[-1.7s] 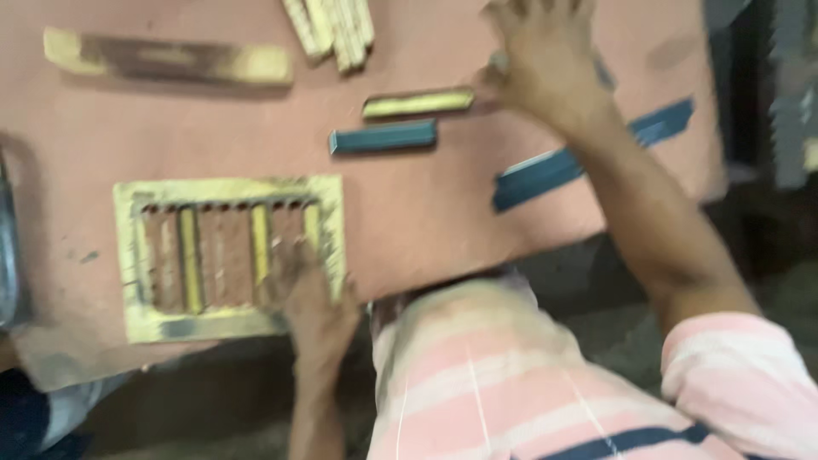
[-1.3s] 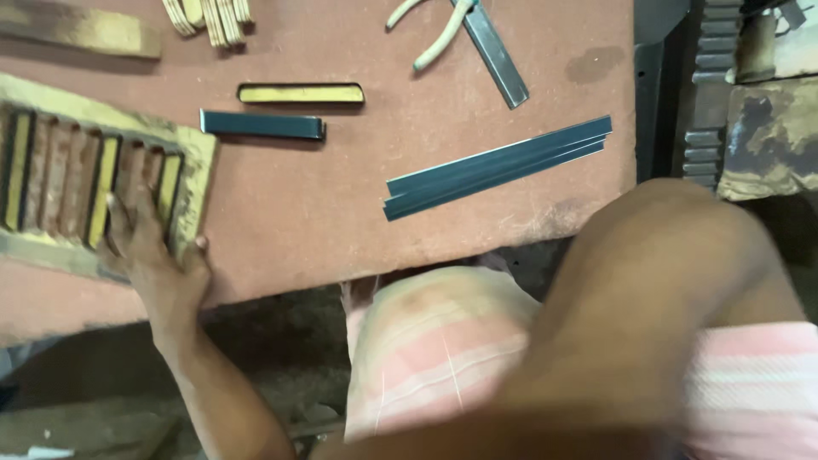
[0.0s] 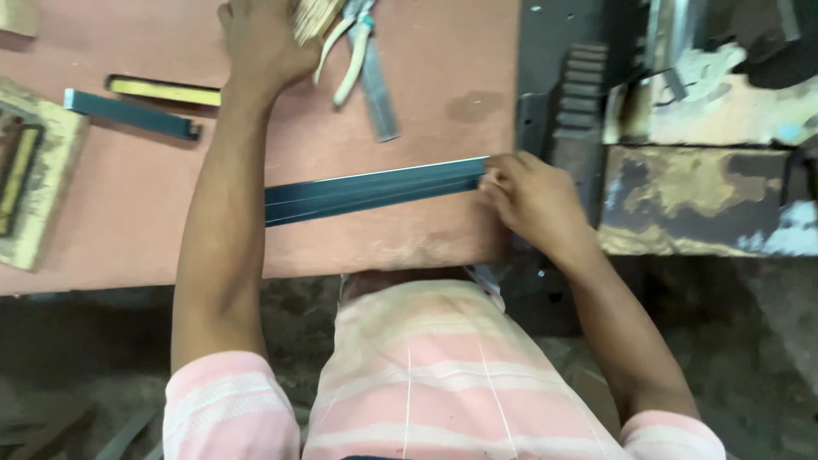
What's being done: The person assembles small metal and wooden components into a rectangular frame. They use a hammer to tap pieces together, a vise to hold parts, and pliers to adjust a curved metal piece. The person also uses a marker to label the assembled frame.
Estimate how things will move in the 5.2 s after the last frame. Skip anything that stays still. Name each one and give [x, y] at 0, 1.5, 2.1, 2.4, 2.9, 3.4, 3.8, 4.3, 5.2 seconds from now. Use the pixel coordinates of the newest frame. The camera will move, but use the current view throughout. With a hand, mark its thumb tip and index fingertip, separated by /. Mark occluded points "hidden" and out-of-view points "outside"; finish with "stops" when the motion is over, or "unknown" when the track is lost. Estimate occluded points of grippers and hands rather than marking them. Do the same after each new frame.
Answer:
long blue steel strip: [371, 202] [459, 206] [458, 208] [463, 221] [507, 185] [446, 66] [484, 60] [477, 63] [356, 19]
hammer with wooden handle: hidden [816, 196] [658, 182] [658, 185] [690, 199] [690, 191] [681, 183] [666, 184] [720, 261]
bunch of wooden pieces: [313, 18] [332, 36] stops
left hand: [313, 50]/[304, 2] [588, 195]/[589, 170] [584, 188]/[585, 160] [584, 185]/[584, 157] [574, 182]/[617, 137] [527, 113]/[506, 90] [585, 112]/[543, 78] [584, 110]/[540, 79] [379, 100]/[368, 77]
right hand: [485, 189]/[490, 165] [812, 157]/outside [644, 200]/[659, 164] [642, 194]/[650, 159] [656, 218]/[673, 197] [650, 205]/[665, 175] [647, 196]/[654, 181] [645, 196]/[653, 169] [674, 238]/[676, 228]

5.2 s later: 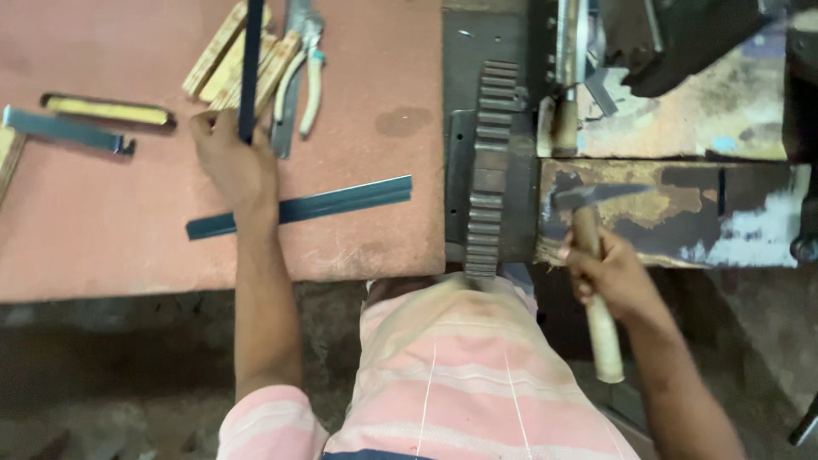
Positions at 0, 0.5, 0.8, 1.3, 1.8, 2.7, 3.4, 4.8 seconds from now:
long blue steel strip: [252, 57] [254, 115] [437, 231] [697, 152] [712, 225] [678, 254] [600, 229] [694, 180]
hammer with wooden handle: [594, 275] [729, 163] [749, 136] stops
small numbered wooden piece: hidden [295, 87] [498, 238] [680, 195] [685, 201] [685, 201] [674, 221] [721, 197]
left hand: [256, 129]/[239, 109] [277, 125]/[267, 116] [493, 273]/[474, 263] [653, 207]/[650, 188] [674, 246]/[662, 236] [673, 257]/[690, 234] [667, 235]/[668, 222] [774, 183]/[799, 168]
right hand: [564, 253]/[569, 243] [713, 144]/[719, 129] [730, 194]/[739, 182] [735, 210]/[751, 185] [734, 217]/[724, 216] [709, 244]/[706, 237] [703, 228]/[717, 217] outside

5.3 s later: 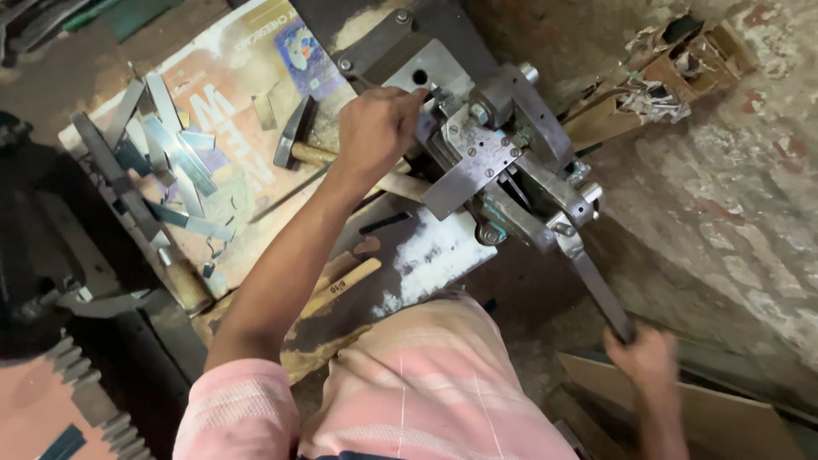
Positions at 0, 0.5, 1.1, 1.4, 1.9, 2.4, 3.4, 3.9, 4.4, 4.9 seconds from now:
long blue steel strip: [326, 172] [329, 170] [328, 124] [329, 96] [348, 54] [351, 39] [486, 277] [400, 301] [383, 291] [398, 306]
small numbered wooden piece: [340, 286] [340, 286] [340, 286] [340, 286] [340, 286] [340, 286] [324, 295] [317, 299] [347, 319] [352, 308]
metal lever of the bending press: [601, 291] [602, 312] [634, 354] [664, 376] [618, 327] [616, 325] [558, 356] stops
left hand: [419, 106]/[423, 103] [418, 112]/[429, 103] [427, 122]/[434, 113] [427, 120]/[430, 112] [430, 109]/[427, 103] [429, 104]/[427, 96] [467, 302]/[462, 297] [330, 302]/[312, 284] [339, 303]/[296, 280] [346, 301]/[320, 283]
right hand: [610, 334]/[630, 331] [642, 363]/[675, 372] [636, 380]/[666, 388] [669, 408]/[696, 416] [653, 387]/[688, 402] [635, 372]/[660, 382] [506, 343]/[532, 307] [406, 323]/[413, 311] [402, 298]/[382, 286] [397, 316]/[391, 301]

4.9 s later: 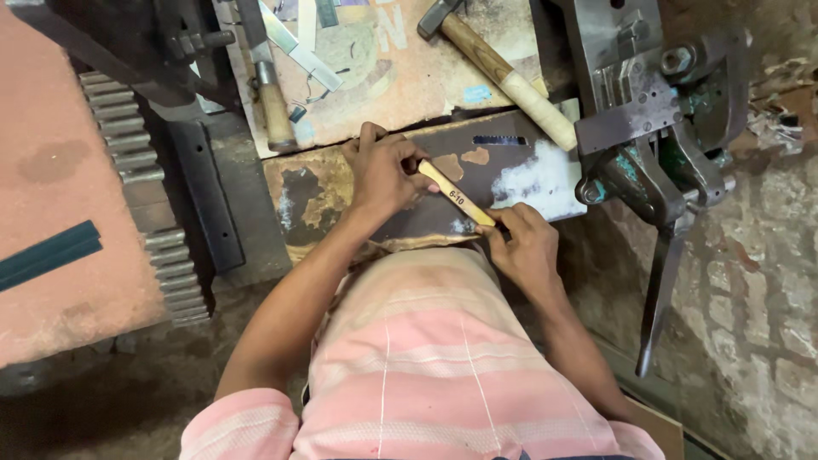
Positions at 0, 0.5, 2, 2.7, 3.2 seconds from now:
long blue steel strip: [492, 217] [495, 207] hidden outside [333, 187]
hammer with wooden handle: [501, 75] [501, 75] hidden [384, 67] [441, 103]
small numbered wooden piece: [456, 195] [451, 191] [327, 215] stops
left hand: [441, 190]/[425, 160] [438, 187]/[411, 145] unknown
right hand: [483, 226]/[490, 209] [495, 214]/[491, 196] unknown

